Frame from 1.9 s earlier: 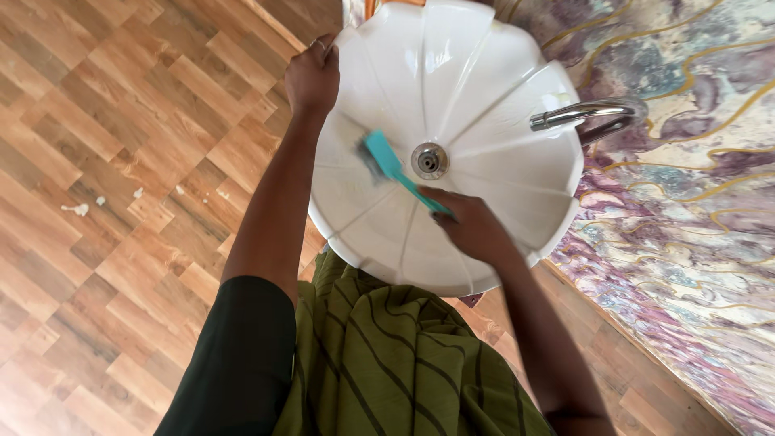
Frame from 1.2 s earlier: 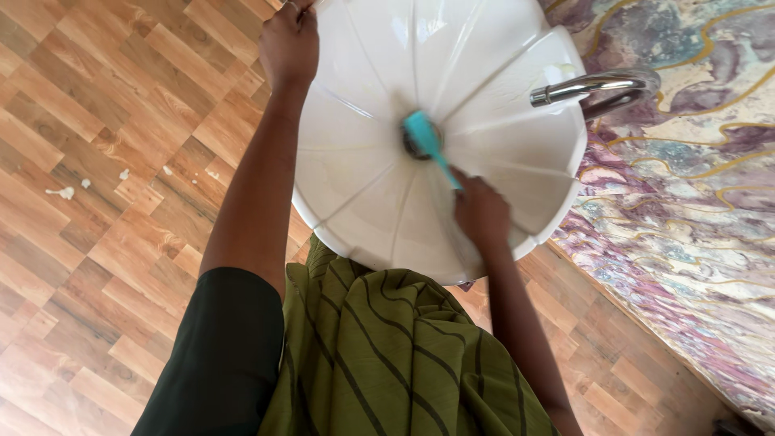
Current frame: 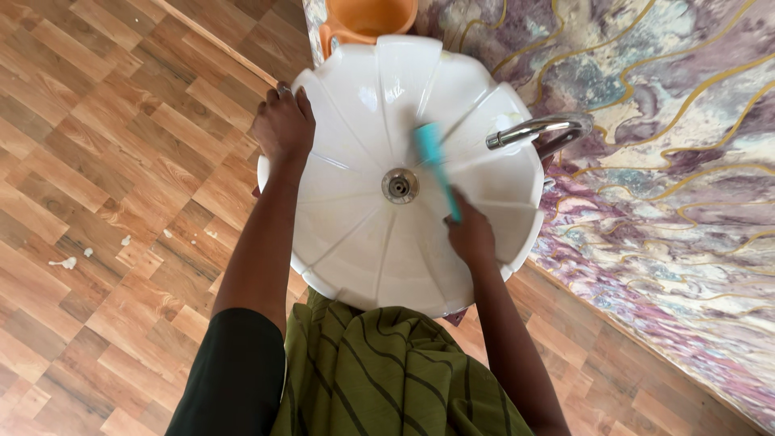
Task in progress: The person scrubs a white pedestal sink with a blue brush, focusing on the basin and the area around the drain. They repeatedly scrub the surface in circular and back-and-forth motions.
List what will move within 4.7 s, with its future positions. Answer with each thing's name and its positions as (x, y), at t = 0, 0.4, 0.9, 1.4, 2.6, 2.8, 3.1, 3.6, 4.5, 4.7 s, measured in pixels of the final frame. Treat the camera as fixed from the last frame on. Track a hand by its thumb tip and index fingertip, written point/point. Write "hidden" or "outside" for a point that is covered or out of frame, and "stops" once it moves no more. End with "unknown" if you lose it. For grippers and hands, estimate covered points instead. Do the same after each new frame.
turquoise long-handled scrub brush: (440, 171) (388, 198) (432, 166) (419, 114) (455, 147) (400, 173) (473, 147) (446, 151) (502, 151) (396, 178)
left hand: (300, 91)/(283, 90) (297, 91)/(281, 92) (301, 92)/(284, 92) (299, 111)/(290, 76) (314, 122)/(295, 74) (318, 103)/(305, 72) (318, 85)/(307, 72) (313, 94)/(298, 73) stops
right hand: (448, 221)/(455, 185) (426, 242)/(412, 203) (445, 215)/(450, 191) (438, 156)/(445, 131) (456, 191)/(465, 168) (423, 212)/(423, 189) (457, 193)/(469, 173) (436, 199)/(448, 174) (465, 199)/(487, 177) (410, 224)/(410, 193)

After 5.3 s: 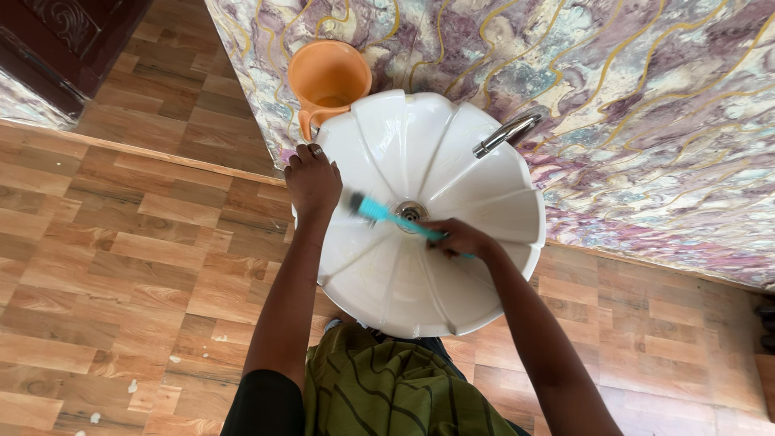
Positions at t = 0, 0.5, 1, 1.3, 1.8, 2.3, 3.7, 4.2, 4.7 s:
turquoise long-handled scrub brush: (401, 222) (401, 215) (412, 199) (444, 176) (426, 208) (416, 219) (469, 144) (456, 133) (455, 133)
right hand: (437, 243)/(422, 220) (439, 242)/(423, 218) (442, 227)/(432, 200) (463, 216)/(458, 185) (455, 244)/(444, 216) (444, 253)/(433, 227) (469, 185)/(475, 165) (461, 171)/(466, 157) (459, 175)/(462, 161)

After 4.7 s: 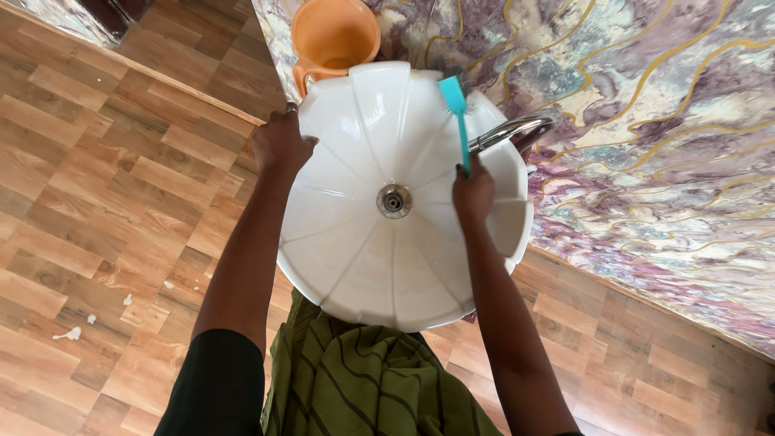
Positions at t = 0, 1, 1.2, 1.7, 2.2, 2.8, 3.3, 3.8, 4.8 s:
turquoise long-handled scrub brush: (461, 122) (494, 114) (395, 154) (468, 120) (476, 118) (452, 123) (436, 124) (468, 119) (455, 133)
left hand: (315, 140)/(291, 116) (318, 137)/(291, 118) (318, 140)/(291, 119) (311, 127)/(291, 120) (313, 121)/(290, 121) (331, 129)/(292, 118) stops
right hand: (455, 168)/(462, 154) (467, 163)/(468, 156) (417, 188)/(417, 171) (459, 172)/(458, 155) (463, 168)/(472, 150) (443, 169)/(445, 160) (438, 169)/(443, 156) (465, 163)/(469, 159) (455, 174)/(461, 163)

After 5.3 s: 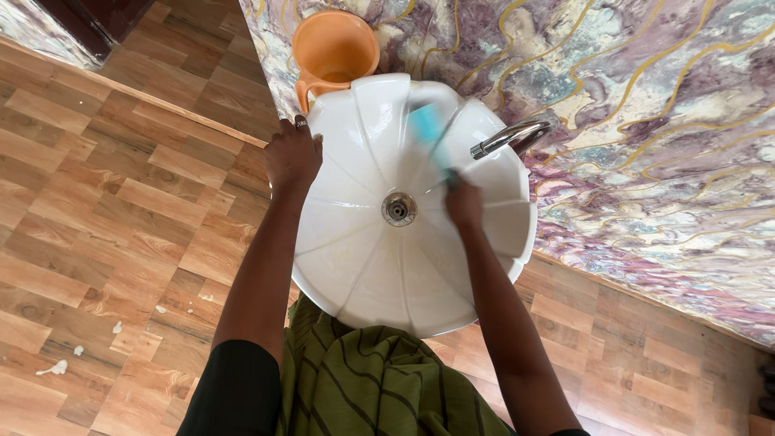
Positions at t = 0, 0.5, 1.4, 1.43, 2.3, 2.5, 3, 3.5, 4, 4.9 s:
turquoise long-handled scrub brush: (436, 145) (393, 172) (368, 218) (366, 224) (413, 168) (368, 218) (368, 215) (361, 218) (363, 226) (387, 189)
right hand: (447, 179)/(447, 167) (420, 198)/(415, 184) (410, 235)/(394, 224) (409, 234)/(393, 224) (428, 198)/(424, 193) (407, 233)/(393, 225) (407, 230)/(389, 213) (398, 234)/(383, 226) (401, 234)/(387, 222) (418, 217)/(405, 203)

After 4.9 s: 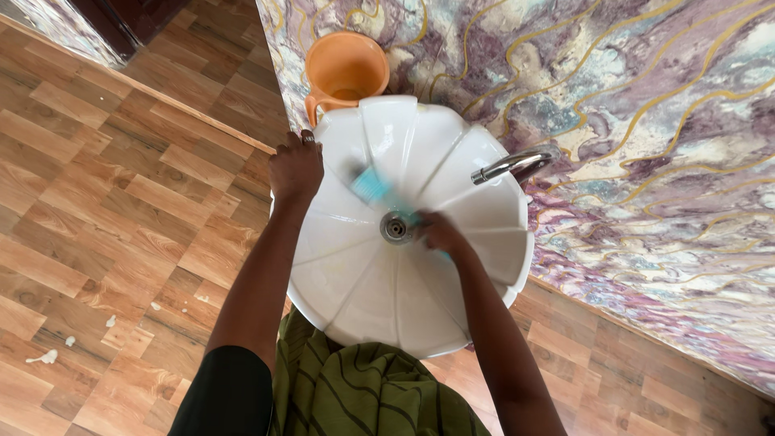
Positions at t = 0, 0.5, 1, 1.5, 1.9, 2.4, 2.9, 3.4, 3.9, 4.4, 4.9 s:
turquoise long-handled scrub brush: (392, 202) (390, 204) (401, 191) (446, 161) (431, 128) (481, 179) (456, 150) (439, 124) (454, 187) (393, 215) (375, 216)
left hand: (319, 148)/(303, 142) (320, 146)/(302, 139) (322, 146)/(304, 139) (330, 142)/(310, 141) (333, 143)/(311, 140) (336, 141)/(317, 138) (341, 144)/(318, 133) (343, 145)/(317, 143) stops
right hand: (421, 233)/(409, 218) (416, 232)/(409, 225) (420, 226)/(414, 205) (445, 195)/(457, 171) (436, 166)/(437, 141) (476, 209)/(483, 201) (447, 190)/(457, 161) (443, 154)/(445, 124) (466, 224)/(462, 205) (424, 237)/(415, 217) (408, 237)/(402, 224)

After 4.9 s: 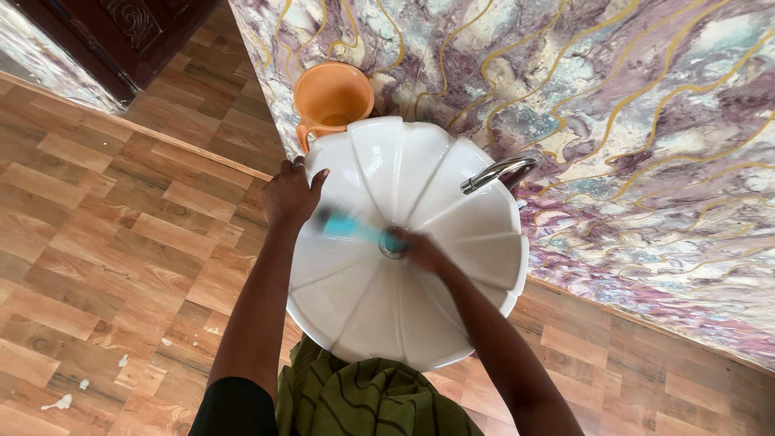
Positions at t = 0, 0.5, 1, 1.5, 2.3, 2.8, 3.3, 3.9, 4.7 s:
turquoise long-handled scrub brush: (367, 234) (364, 229) (373, 205) (384, 193) (367, 219) (370, 202) (369, 194) (436, 179) (378, 218)
right hand: (401, 252)/(394, 240) (396, 246)/(387, 232) (398, 236)/(396, 220) (405, 224)/(406, 215) (387, 246)/(385, 242) (390, 232)/(387, 225) (384, 226)/(383, 225) (442, 211)/(447, 203) (397, 238)/(398, 237)

